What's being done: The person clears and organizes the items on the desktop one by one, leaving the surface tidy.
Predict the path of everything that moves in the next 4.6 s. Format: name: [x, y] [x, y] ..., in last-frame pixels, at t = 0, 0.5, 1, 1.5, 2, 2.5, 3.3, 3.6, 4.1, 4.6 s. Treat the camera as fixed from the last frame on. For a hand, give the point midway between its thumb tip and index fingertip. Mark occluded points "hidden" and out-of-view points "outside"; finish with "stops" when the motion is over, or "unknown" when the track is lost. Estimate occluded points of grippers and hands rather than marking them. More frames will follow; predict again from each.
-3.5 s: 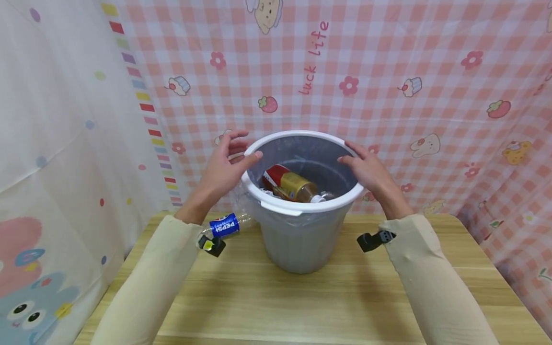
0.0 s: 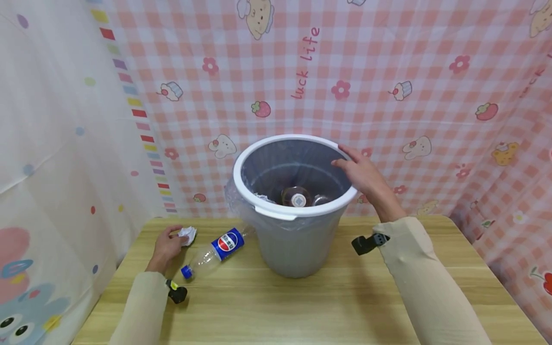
crumpled white paper: [187, 235] [187, 229] [187, 220] [192, 205] [193, 191] [202, 177] [226, 160] [239, 155] [261, 153] [269, 155]
left hand: [188, 230] [187, 224] [187, 214] [191, 200] [192, 186] [201, 172] [224, 155] [236, 151] [257, 149] [267, 153]

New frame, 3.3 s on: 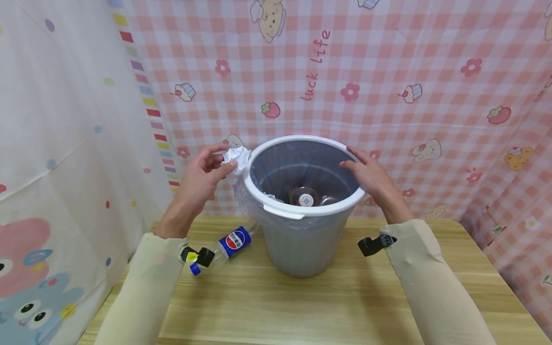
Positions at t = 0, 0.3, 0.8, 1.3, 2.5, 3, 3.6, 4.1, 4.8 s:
crumpled white paper: [236, 159] [249, 155] [271, 153] [278, 155] [279, 195] stops
left hand: [234, 155] [246, 151] [266, 149] [275, 153] [276, 155] [274, 154] [250, 161] [226, 198] [215, 222]

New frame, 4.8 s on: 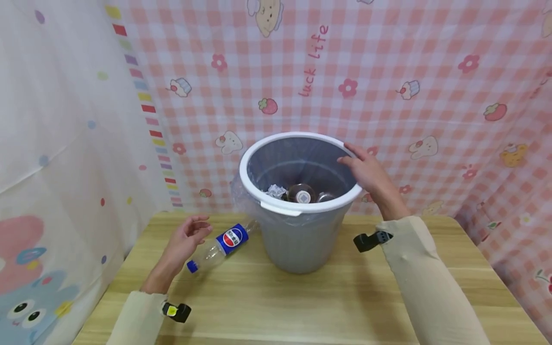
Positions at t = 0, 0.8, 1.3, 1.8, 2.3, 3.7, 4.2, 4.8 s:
clear Pepsi bottle with blue label: [226, 243] [226, 243] [226, 242] [227, 241] [227, 241] [211, 226] [201, 214] [189, 190]
left hand: [212, 219] [210, 234] [218, 241] [219, 241] [218, 241] [202, 228] [191, 215] [177, 194]

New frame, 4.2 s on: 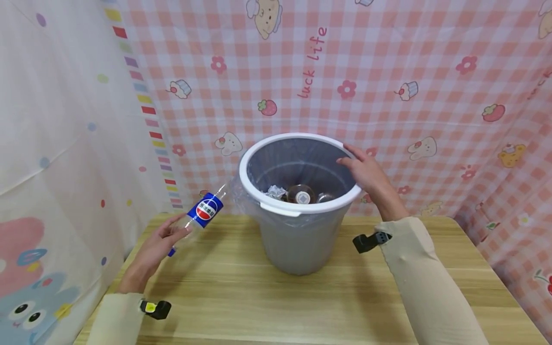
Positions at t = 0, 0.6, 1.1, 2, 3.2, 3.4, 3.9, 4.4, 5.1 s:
clear Pepsi bottle with blue label: [201, 215] [189, 191] [195, 171] [239, 153] [283, 162] [288, 166] [296, 170] [299, 173] [302, 175]
left hand: [191, 217] [177, 196] [180, 176] [215, 160] [260, 152] [265, 155] [273, 158] stops

